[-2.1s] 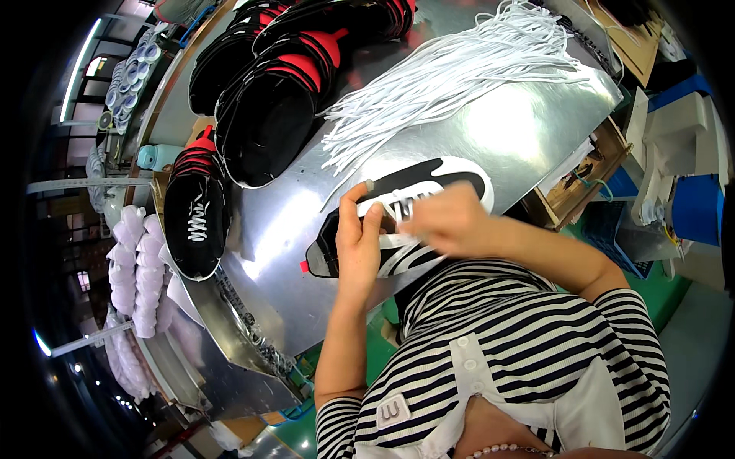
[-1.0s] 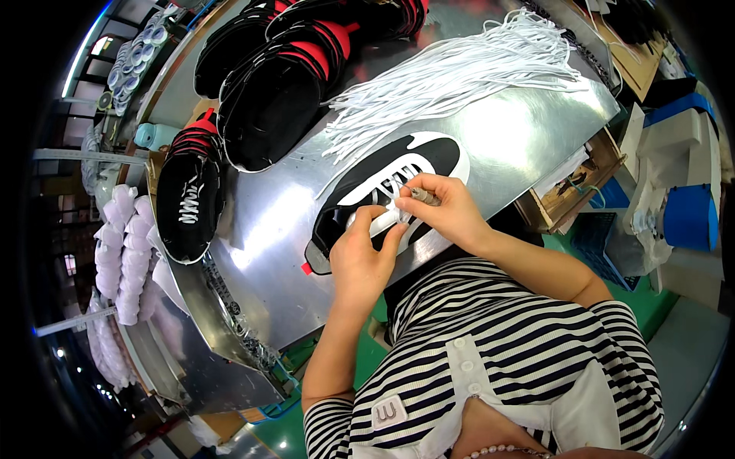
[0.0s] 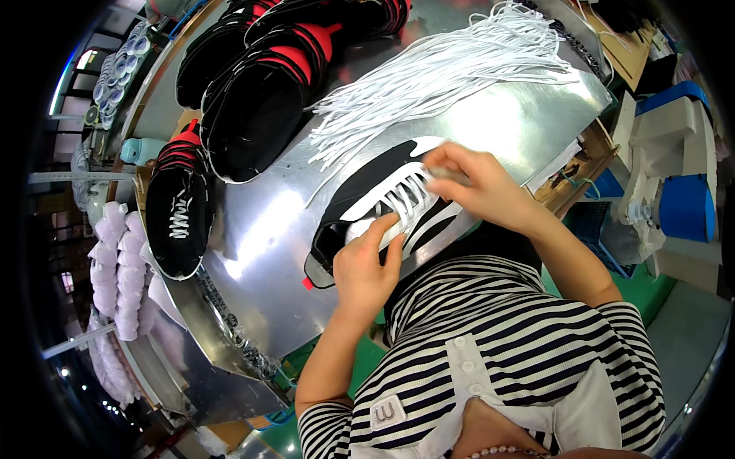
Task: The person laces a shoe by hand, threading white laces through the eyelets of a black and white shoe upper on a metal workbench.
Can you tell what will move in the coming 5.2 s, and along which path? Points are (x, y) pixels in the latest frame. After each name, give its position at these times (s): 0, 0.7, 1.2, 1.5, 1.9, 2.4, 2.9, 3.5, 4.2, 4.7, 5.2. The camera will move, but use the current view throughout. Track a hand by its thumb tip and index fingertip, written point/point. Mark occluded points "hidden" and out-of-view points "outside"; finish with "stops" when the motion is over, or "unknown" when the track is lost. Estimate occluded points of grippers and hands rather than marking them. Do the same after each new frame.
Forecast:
black and white shoe upper with white lace: (388, 209) (375, 224) (369, 235) (367, 236) (372, 244) (379, 241) (381, 241) (189, 274) (178, 215) stops
black and white shoe upper: (256, 116) (256, 116) (256, 116) (256, 116) (256, 116) (256, 116) (256, 116) (256, 116) (256, 116) (253, 120) (295, 242)
white shoelace: hidden hidden hidden hidden hidden hidden hidden (351, 161) (371, 147) (407, 188) (421, 204)
small metal lacing awl: (443, 174) (438, 154) (409, 225) (405, 226) (430, 231) (404, 209) (433, 216) (377, 149) (339, 193) (369, 267) (406, 350)
left hand: (400, 240)/(391, 222) (361, 283)/(320, 273) (345, 263)/(363, 237) (337, 256)/(356, 230) (342, 255)/(349, 233) (342, 255)/(346, 232) (346, 255)/(344, 234) (208, 259)/(193, 251) (218, 184)/(202, 173) (226, 174)/(221, 177) (399, 217)/(391, 194)
right hand: (429, 187)/(427, 176) (425, 164)/(423, 150) (406, 231)/(400, 226) (404, 234)/(397, 226) (420, 240)/(419, 233) (395, 222)/(399, 212) (418, 228)/(420, 224) (377, 162)/(368, 146) (342, 201)/(339, 193) (370, 293)/(357, 288) (406, 368)/(396, 366)

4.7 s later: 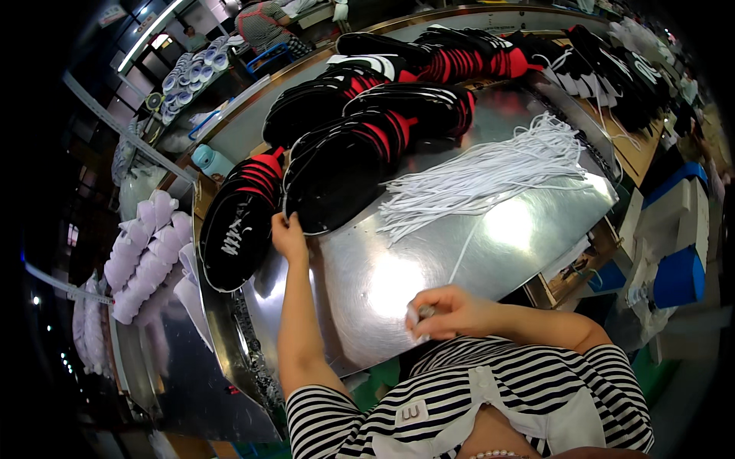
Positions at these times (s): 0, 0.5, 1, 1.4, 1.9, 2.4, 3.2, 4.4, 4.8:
black and white shoe upper: (335, 178) (362, 285) (382, 302) (393, 269) (403, 273) (404, 277) (392, 292) (371, 220) (429, 266)
white shoelace: (462, 258) (469, 270) (461, 316) (462, 316) (462, 325) (457, 322) (438, 318) (379, 286) (459, 293)
small metal lacing awl: (423, 312) (444, 376) (417, 262) (437, 254) (439, 270) (441, 267) hidden hidden (506, 288)
left hand: (293, 215)/(286, 216) (442, 286)/(440, 266) (355, 283)/(363, 294) (386, 257)/(403, 262) (414, 268)/(419, 261) (412, 270)/(417, 263) (407, 286)/(409, 272) (323, 265)/(311, 252) (421, 283)/(420, 270)
right hand: (421, 331)/(408, 328) (442, 390)/(432, 390) (403, 268)/(400, 273) (420, 261)/(418, 265) (427, 274)/(431, 278) (437, 270)/(438, 264) (428, 281)/(428, 261) (473, 344)/(476, 337) (491, 303)/(485, 301)

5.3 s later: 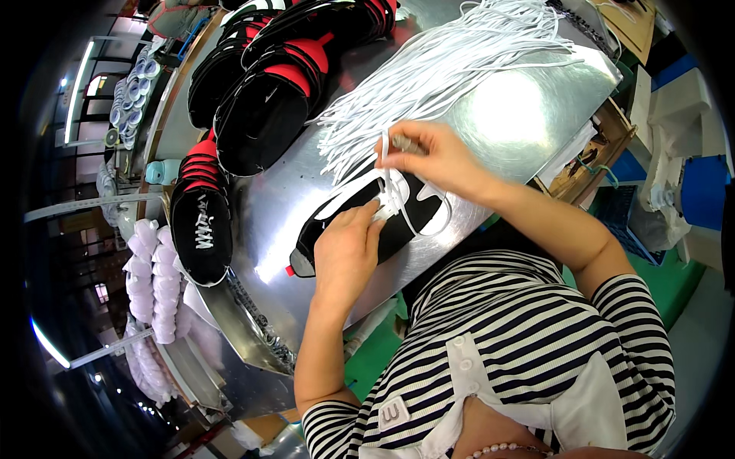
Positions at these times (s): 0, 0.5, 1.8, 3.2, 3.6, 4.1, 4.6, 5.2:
black and white shoe upper: (370, 218) (370, 216) (367, 214) (366, 210) (374, 210) (379, 212) (387, 202) (369, 203)
white shoelace: (408, 212) (409, 208) (390, 180) (421, 229) (424, 229) (423, 229) (316, 227) (376, 190)
small metal lacing awl: (404, 143) (410, 148) (404, 200) (454, 156) (460, 157) (461, 161) (474, 146) (452, 150)
left hand: (378, 223)/(376, 207) (376, 210)/(373, 198) (392, 212)/(386, 200) (396, 221)/(403, 225) (372, 204)/(376, 205) (376, 207)/(377, 205) (207, 297)/(207, 300) (351, 202)/(348, 202)
right hand: (382, 160)/(377, 151) (388, 167)/(380, 157) (412, 207)/(417, 197) (429, 188)/(433, 152) (430, 175)/(442, 154) (434, 182)/(441, 160) (451, 156)/(463, 147) (435, 145)/(448, 137)

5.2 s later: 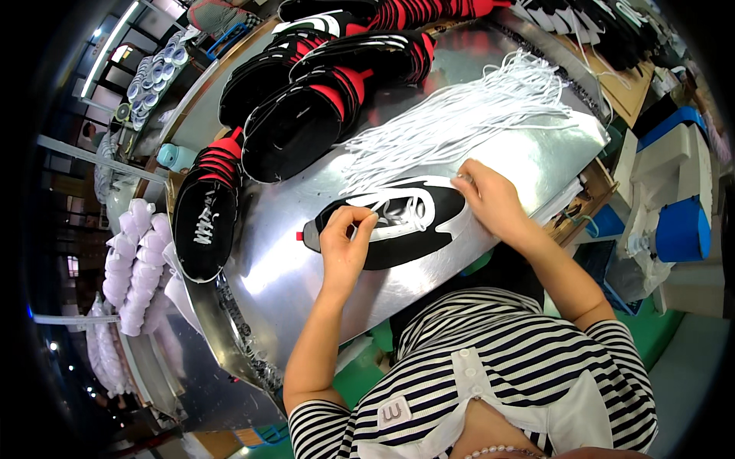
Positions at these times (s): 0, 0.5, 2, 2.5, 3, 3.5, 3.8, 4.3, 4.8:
black and white shoe upper: (388, 224) (390, 223) (404, 215) (388, 228) (395, 235) (400, 238) stops
white shoelace: (396, 213) (406, 211) (433, 222) (423, 231) (423, 241) (425, 244) (433, 246) (433, 254) (428, 239)
small metal lacing awl: (467, 190) (452, 191) (479, 162) (430, 192) (422, 204) (423, 210) (427, 212) hidden hidden
left hand: (371, 220)/(369, 220) (381, 216)/(379, 217) (395, 212)/(396, 211) (368, 226)/(366, 232) (397, 209)/(406, 231) (405, 217)/(403, 222) (405, 218)/(401, 223) (412, 232)/(410, 221) (410, 223)/(401, 213)
right hand: (454, 183)/(464, 179) (433, 204)/(432, 189) (463, 167)/(454, 166) (416, 199)/(415, 190) (413, 217)/(416, 190) (415, 219)/(419, 194) (427, 219)/(429, 206) (414, 225)/(419, 217) (421, 200)/(418, 192)

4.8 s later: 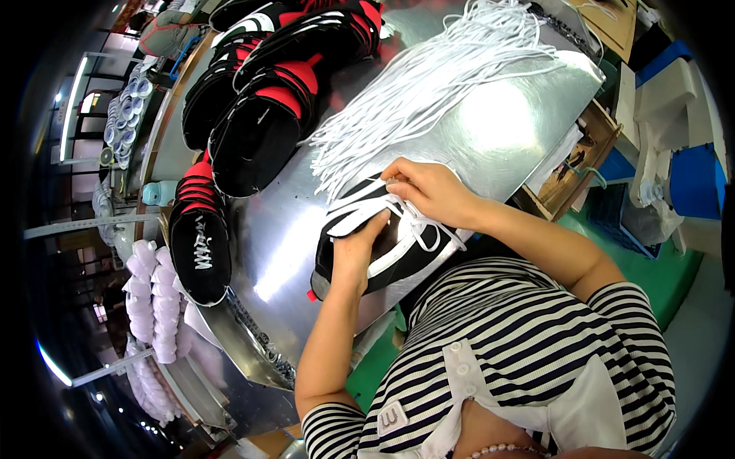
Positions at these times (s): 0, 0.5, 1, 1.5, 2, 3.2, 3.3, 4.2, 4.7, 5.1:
black and white shoe upper: (385, 229) (386, 239) (386, 232) (389, 233) (381, 242) (389, 253) (386, 255) (395, 240) (388, 240) (387, 232)
white shoelace: (413, 224) (312, 256) (406, 218) (405, 218) (402, 233) (414, 252) (411, 251) (393, 249) (409, 228) (399, 223)
small metal lacing awl: hidden hidden (415, 195) (420, 237) (430, 218) (399, 217) (404, 218) hidden hidden hidden
left hand: (388, 215)/(378, 203) (162, 387)/(156, 378) (400, 249)/(381, 244) (402, 246)/(387, 242) (402, 263)/(390, 266) (393, 239)/(363, 229) (394, 242)/(364, 231) (385, 249)/(363, 235) (381, 233)/(352, 213) (354, 263)/(326, 247)
right hand: (392, 189)/(389, 179) (385, 180)/(389, 170) (416, 201)/(408, 190) (424, 242)/(428, 231) (422, 238)/(414, 220) (390, 230)/(388, 221) (400, 232)/(396, 218) (399, 243)/(390, 219) (407, 200)/(405, 187) (417, 211)/(418, 190)

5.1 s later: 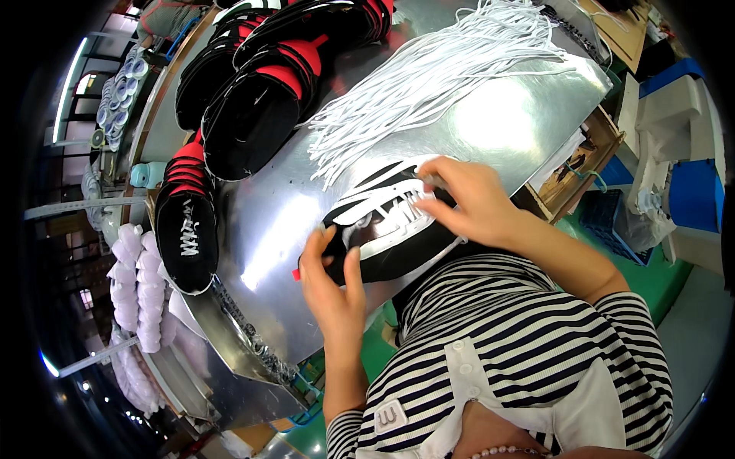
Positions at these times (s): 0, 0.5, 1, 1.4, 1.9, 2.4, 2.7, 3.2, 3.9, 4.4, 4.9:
black and white shoe upper: (388, 220) (395, 217) (373, 198) (376, 198) (377, 214) (382, 206) (382, 206) (380, 217) (384, 225) (392, 220) (394, 219)
white shoelace: (402, 211) (415, 209) (404, 191) (405, 207) (398, 189) (406, 187) (406, 187) (421, 216) (420, 223) (419, 210) (414, 213)
small metal lacing awl: hidden hidden (445, 193) (452, 242) (415, 166) (441, 214) (430, 214) (499, 162) (407, 170) (478, 131) (463, 133)
left hand: (352, 252)/(323, 234) (407, 234)/(398, 215) (397, 219)/(385, 209) (388, 213)/(381, 207) (399, 221)/(388, 209) (405, 213)/(386, 210) (409, 219)/(391, 216) (403, 240)/(393, 240) (412, 241)/(404, 237) (409, 250)/(402, 223) (407, 240)/(379, 197)
right hand: (421, 200)/(424, 178) (436, 262)/(430, 251) (419, 211)/(423, 199) (437, 258)/(432, 255) (399, 174)/(396, 167) (435, 219)/(440, 209) (429, 220)/(437, 209) (478, 170)/(470, 147) (387, 187)/(378, 176) (450, 143)/(442, 128) (435, 154)/(426, 138)

